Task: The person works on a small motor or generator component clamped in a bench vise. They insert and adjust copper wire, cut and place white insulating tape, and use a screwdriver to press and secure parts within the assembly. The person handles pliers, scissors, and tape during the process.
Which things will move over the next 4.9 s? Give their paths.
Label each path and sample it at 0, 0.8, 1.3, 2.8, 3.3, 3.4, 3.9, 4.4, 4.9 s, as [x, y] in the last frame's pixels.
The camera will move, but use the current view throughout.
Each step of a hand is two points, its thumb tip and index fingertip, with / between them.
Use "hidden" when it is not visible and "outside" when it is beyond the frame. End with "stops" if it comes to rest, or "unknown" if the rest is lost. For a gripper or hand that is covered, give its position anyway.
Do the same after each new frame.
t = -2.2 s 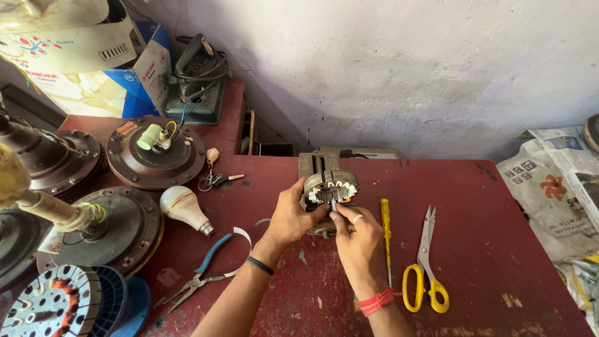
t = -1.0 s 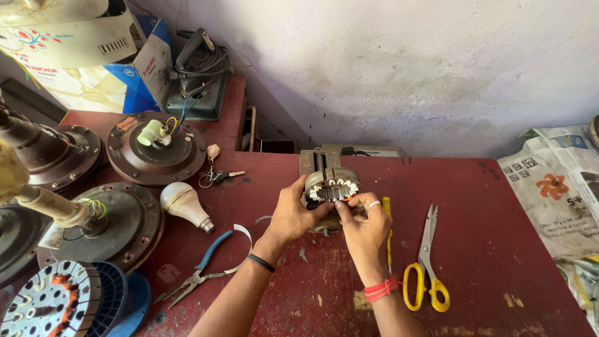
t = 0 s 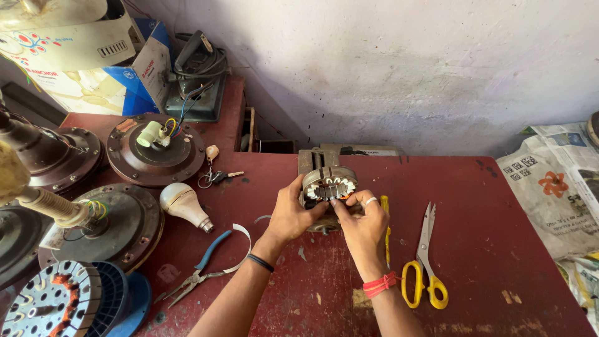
yellow-handled scissors: [424, 261] [424, 261] [424, 261] [423, 261] [430, 261] [430, 260] [385, 265] [345, 269] [347, 273]
long white insulating strip: [249, 242] [251, 249] [283, 247] [300, 238] [297, 240] [297, 239] [308, 231] [310, 236] [311, 241]
left hand: [327, 205]/[320, 179] [257, 244]/[251, 227] [285, 261]/[287, 232] [304, 227]/[311, 230] [300, 228]/[309, 232] [301, 228]/[310, 232] [316, 231]/[319, 242] [320, 237]/[321, 248] [324, 241]/[321, 251]
right hand: [336, 200]/[347, 206] [366, 268]/[369, 268] [365, 269]/[358, 269] [411, 286]/[440, 274] [429, 280]/[435, 278] [433, 280]/[427, 272] [375, 316]/[376, 281] [352, 319]/[354, 279] [350, 317]/[351, 289]

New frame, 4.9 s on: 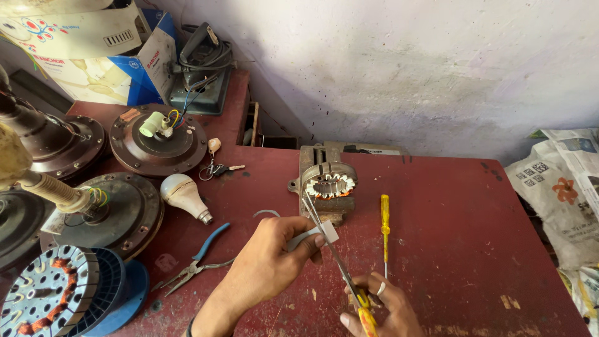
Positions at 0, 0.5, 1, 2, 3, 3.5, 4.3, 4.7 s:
yellow-handled scissors: [344, 271] [343, 273] [342, 279] [342, 283] [341, 283] [345, 277] [419, 250] [422, 249]
long white insulating strip: [308, 236] [316, 237] [323, 241] [329, 250] [332, 253] [324, 247] [220, 263] [222, 278]
left hand: [322, 237]/[319, 248] [322, 241]/[320, 251] [323, 246]/[320, 257] [327, 257]/[321, 273] [329, 262]/[325, 276] [320, 256]/[319, 266] [270, 248]/[266, 236] [274, 239]/[270, 232]
right hand: [345, 316]/[348, 288] [346, 321]/[347, 302] [345, 328]/[349, 310] [346, 321]/[345, 318] outside/[346, 327] [345, 326]/[354, 316] [425, 264]/[432, 260] [367, 231]/[373, 216]

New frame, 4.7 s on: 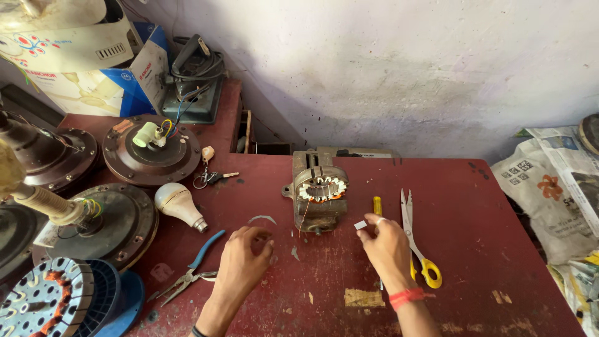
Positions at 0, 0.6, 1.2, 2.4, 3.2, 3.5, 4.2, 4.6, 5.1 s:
small white insulating piece: [360, 225] [359, 228] [320, 243] [320, 249] [332, 233] [332, 217] [317, 201] stops
left hand: [271, 242]/[267, 235] [280, 251]/[283, 252] [315, 241]/[319, 249] [317, 250]/[318, 244] [322, 205]/[307, 168] [319, 202]/[309, 175] [317, 205]/[309, 179] stops
right hand: [362, 232]/[368, 217] [366, 231]/[372, 218] [324, 255]/[327, 243] [322, 255]/[321, 245] [335, 242]/[335, 232] [333, 228]/[332, 223] [321, 209]/[320, 207] [322, 210]/[322, 207] [322, 205]/[321, 207]

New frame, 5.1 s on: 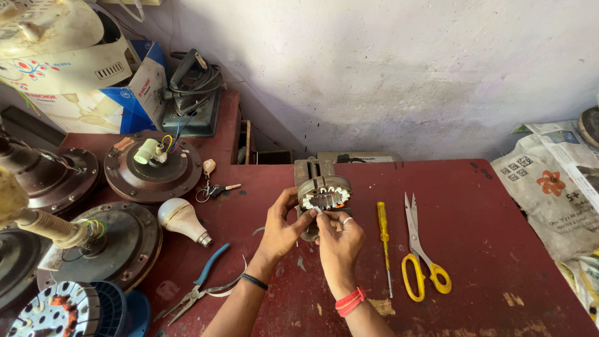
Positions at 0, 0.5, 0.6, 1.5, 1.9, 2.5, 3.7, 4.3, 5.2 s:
left hand: [316, 212]/[308, 191] [312, 212]/[306, 191] [310, 212]/[306, 191] [307, 211]/[306, 192] [308, 210]/[306, 192] [311, 212]/[308, 192] [285, 228]/[280, 211] [281, 235]/[278, 228] [296, 241]/[289, 220]
right hand: [320, 213]/[320, 215] [315, 212]/[316, 214] [314, 212]/[315, 213] [315, 212]/[317, 208] [316, 210]/[318, 210] [319, 212]/[320, 210] [337, 263]/[334, 268] [323, 242]/[312, 248] [373, 232]/[381, 224]

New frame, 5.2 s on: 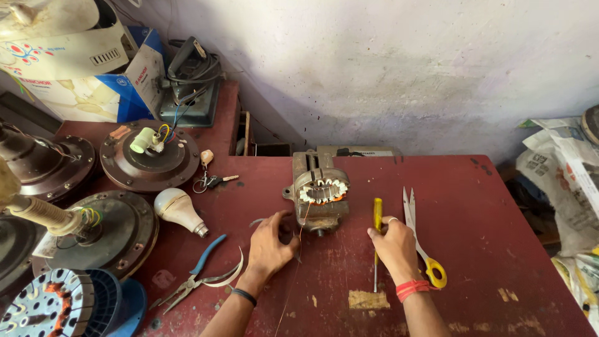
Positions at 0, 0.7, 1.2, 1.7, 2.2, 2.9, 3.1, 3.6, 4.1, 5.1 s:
yellow screwdriver: [377, 234] [387, 219] [379, 222] [366, 221] [327, 215] [369, 230] [371, 247] [352, 231] stops
left hand: [295, 236]/[289, 215] [311, 234]/[297, 197] [312, 232]/[298, 197] [318, 226]/[300, 192] [321, 222]/[310, 193] [323, 224]/[309, 193] stops
right hand: [372, 229]/[380, 221] [394, 217]/[399, 209] [384, 219]/[386, 219] [361, 220]/[374, 213] [319, 218]/[326, 214] [364, 222]/[371, 215] [364, 243]/[372, 237] [321, 239]/[320, 245] stops

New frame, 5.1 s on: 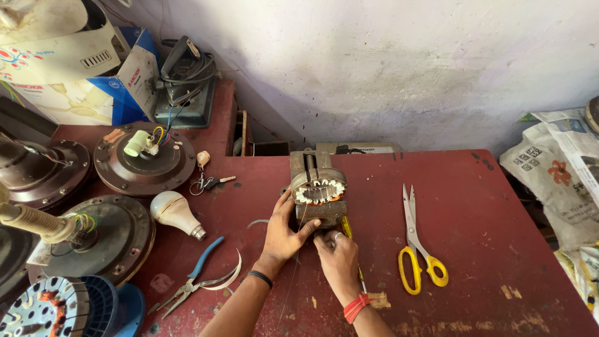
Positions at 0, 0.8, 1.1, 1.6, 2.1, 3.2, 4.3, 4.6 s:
left hand: [317, 224]/[305, 194] [307, 154]/[324, 153] [292, 172]/[305, 164] [313, 179]/[323, 167] [339, 163]/[336, 169] [303, 156]/[317, 151] [309, 158]/[317, 155] [298, 160]/[309, 158]

